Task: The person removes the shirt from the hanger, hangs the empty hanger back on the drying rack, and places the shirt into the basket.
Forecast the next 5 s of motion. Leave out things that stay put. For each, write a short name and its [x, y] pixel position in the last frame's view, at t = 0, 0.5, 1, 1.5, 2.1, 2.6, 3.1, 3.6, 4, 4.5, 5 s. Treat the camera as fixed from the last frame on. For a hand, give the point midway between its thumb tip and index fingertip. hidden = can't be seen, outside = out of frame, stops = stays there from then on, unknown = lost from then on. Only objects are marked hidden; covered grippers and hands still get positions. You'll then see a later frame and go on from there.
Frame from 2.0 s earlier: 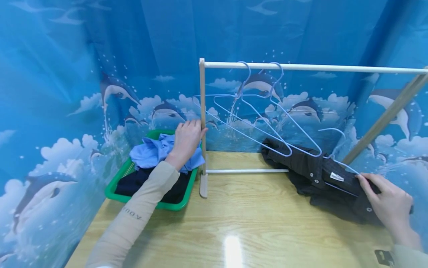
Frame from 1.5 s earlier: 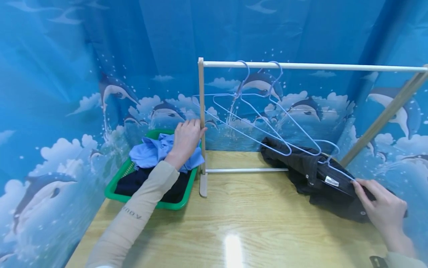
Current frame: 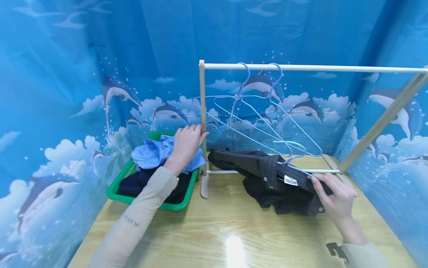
dark pinstriped shirt: [276, 185] [269, 182] [257, 185] [238, 189] [236, 188] [238, 187] [239, 190] stops
light blue wire hanger: [286, 173] [280, 168] [263, 165] [235, 160] [234, 157] [235, 157] [229, 160] [223, 160] [216, 159] stops
left hand: [204, 134] [219, 156] [203, 163] [176, 160] [176, 163] [187, 158] [202, 155] [206, 155] [199, 156] stops
right hand: [313, 178] [309, 170] [296, 159] [279, 161] [277, 155] [278, 156] [272, 160] [271, 161] [288, 155] [283, 153] [303, 150]

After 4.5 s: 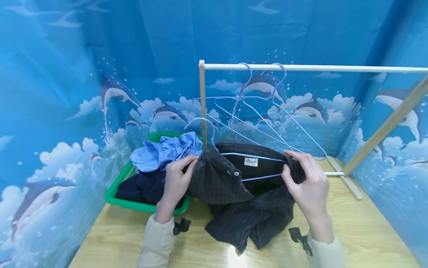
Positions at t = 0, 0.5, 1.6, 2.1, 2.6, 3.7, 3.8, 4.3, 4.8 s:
light blue wire hanger: [216, 162] [216, 163] [220, 171] [231, 178] [238, 177] [321, 183] [328, 188] [348, 192] [356, 175]
left hand: [200, 160] [198, 161] [204, 163] [213, 168] [213, 168] [190, 159] [186, 158] [189, 159] [191, 159]
right hand: [286, 157] [308, 154] [274, 173] [263, 177] [271, 173] [358, 185] [366, 190] [394, 204] [395, 183]

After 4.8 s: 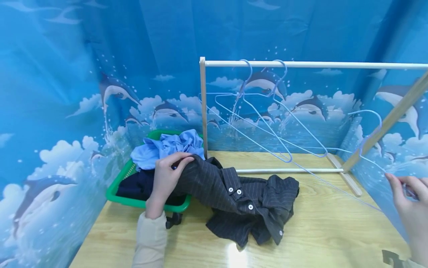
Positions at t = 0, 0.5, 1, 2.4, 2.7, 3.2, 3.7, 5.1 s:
dark pinstriped shirt: [239, 201] [240, 203] [241, 204] [246, 207] [247, 208] [248, 208] [252, 208] [243, 197]
light blue wire hanger: [356, 171] [344, 123] [306, 122] [298, 124] stops
left hand: [192, 157] [195, 158] [198, 159] [250, 185] [253, 206] [223, 180] [244, 201] [238, 185]
right hand: [395, 179] [384, 127] [338, 119] [262, 187] [258, 202] [277, 210] [260, 202] [245, 187]

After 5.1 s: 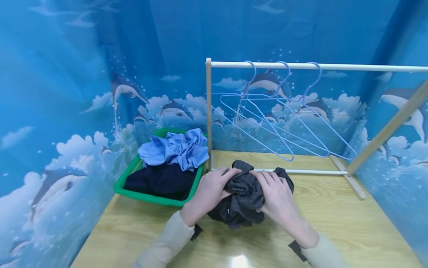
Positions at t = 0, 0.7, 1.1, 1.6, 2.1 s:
dark pinstriped shirt: [245, 194] [174, 150] [166, 172] [172, 170] [175, 169]
left hand: [240, 182] [172, 126] [158, 154] [156, 159] [172, 164]
right hand: [248, 184] [182, 128] [167, 163] [194, 172] [210, 194]

